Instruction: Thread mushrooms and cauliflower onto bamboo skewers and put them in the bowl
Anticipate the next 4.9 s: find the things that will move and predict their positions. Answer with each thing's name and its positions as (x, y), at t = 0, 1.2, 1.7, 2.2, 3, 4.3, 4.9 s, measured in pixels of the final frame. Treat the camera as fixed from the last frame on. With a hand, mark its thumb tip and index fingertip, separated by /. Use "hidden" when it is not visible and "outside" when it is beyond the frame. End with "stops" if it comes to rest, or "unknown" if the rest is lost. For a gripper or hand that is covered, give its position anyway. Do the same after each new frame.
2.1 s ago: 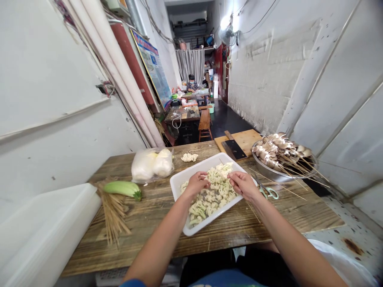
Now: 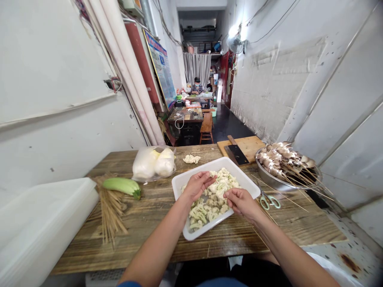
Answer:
left hand: (210, 173)/(210, 174) (209, 174)/(208, 174) (211, 174)/(209, 175) (211, 174)/(209, 174) (211, 174)/(210, 175) (215, 176)/(213, 177) (217, 179)/(217, 179)

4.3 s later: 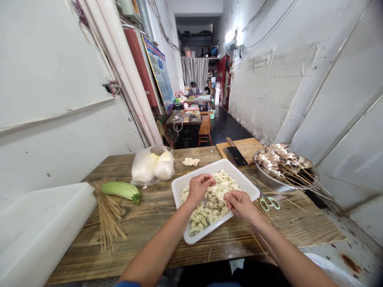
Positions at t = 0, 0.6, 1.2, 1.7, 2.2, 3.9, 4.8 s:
bamboo skewer with cauliflower: (223, 195) (221, 192) (220, 190) (223, 190) (225, 191) (240, 210) (238, 205)
right hand: (224, 194)/(226, 201) (224, 193)/(224, 197) (223, 191)/(223, 197) (221, 195)/(221, 200) (223, 197)/(224, 203) (241, 213)/(243, 222) (242, 210)/(239, 215)

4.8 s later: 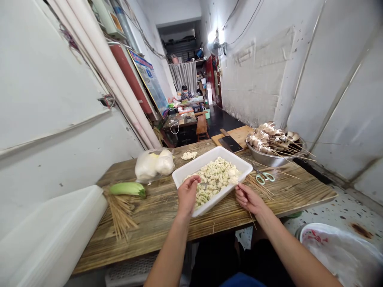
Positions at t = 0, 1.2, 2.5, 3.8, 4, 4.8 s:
bamboo skewer with cauliflower: (235, 180) (235, 181) (234, 180) (235, 181) (235, 184) (235, 189)
left hand: (198, 180)/(198, 177) (202, 183)/(204, 180) (211, 188)/(211, 192) (220, 201)/(221, 199) (215, 204)/(216, 202) (207, 202)/(208, 206)

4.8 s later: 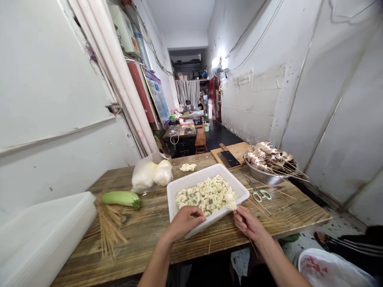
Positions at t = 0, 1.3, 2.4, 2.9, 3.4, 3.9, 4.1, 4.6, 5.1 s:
bamboo skewer with cauliflower: (232, 205) (220, 173) (216, 180) (218, 176) (221, 176) (219, 176) (219, 177) (220, 175) (222, 176)
left hand: (205, 218)/(205, 221) (202, 186)/(202, 183) (202, 171)/(201, 170) (209, 181)/(206, 186) (202, 183)/(202, 184) (203, 180)/(201, 181) (205, 176)/(204, 173) (203, 185)/(205, 183) (209, 185)/(204, 189)
right hand: (236, 207)/(235, 213) (222, 176)/(222, 180) (217, 183)/(219, 188) (219, 181)/(221, 186) (223, 178)/(223, 182) (220, 181)/(219, 185) (223, 181)/(223, 186) stops

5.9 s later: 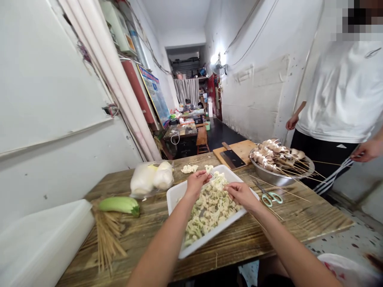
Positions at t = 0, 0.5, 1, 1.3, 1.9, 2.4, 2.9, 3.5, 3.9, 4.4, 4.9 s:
cauliflower floret: (208, 169) (206, 169) (209, 174) (210, 181) (209, 180) (205, 175) (203, 174) (205, 174) stops
left hand: (209, 173)/(206, 173) (207, 173)/(203, 173) (210, 176)/(208, 172) (210, 180)/(211, 180) (210, 172)/(209, 174) (206, 174)/(205, 172) (201, 170)/(204, 172) (203, 170)/(203, 171) stops

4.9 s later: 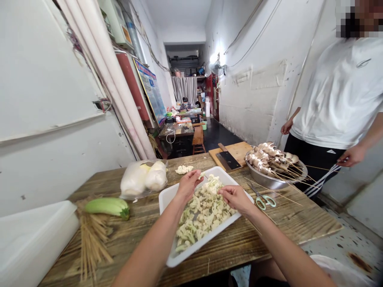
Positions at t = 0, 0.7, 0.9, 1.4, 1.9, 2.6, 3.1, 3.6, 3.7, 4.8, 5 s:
bamboo skewer with cauliflower: (216, 187) (215, 186) (216, 186) (217, 185) (218, 184) (214, 177) (206, 171) stops
cauliflower floret: (201, 175) (200, 175) (201, 175) (203, 176) (206, 176) (209, 179) (204, 179) stops
left hand: (200, 171)/(200, 172) (203, 174)/(200, 173) (204, 174)/(201, 174) (206, 174)/(203, 174) (209, 177)/(208, 175) (208, 172)/(209, 174) (208, 175)/(207, 176) (210, 178)/(209, 178) (211, 178)/(209, 178) (209, 174)/(206, 175) (208, 175)/(207, 175)
right hand: (218, 191)/(218, 196) (217, 191)/(217, 198) (218, 191)/(218, 198) (219, 190)/(219, 199) (220, 190)/(219, 198) (217, 183)/(217, 191) (209, 179)/(208, 186) stops

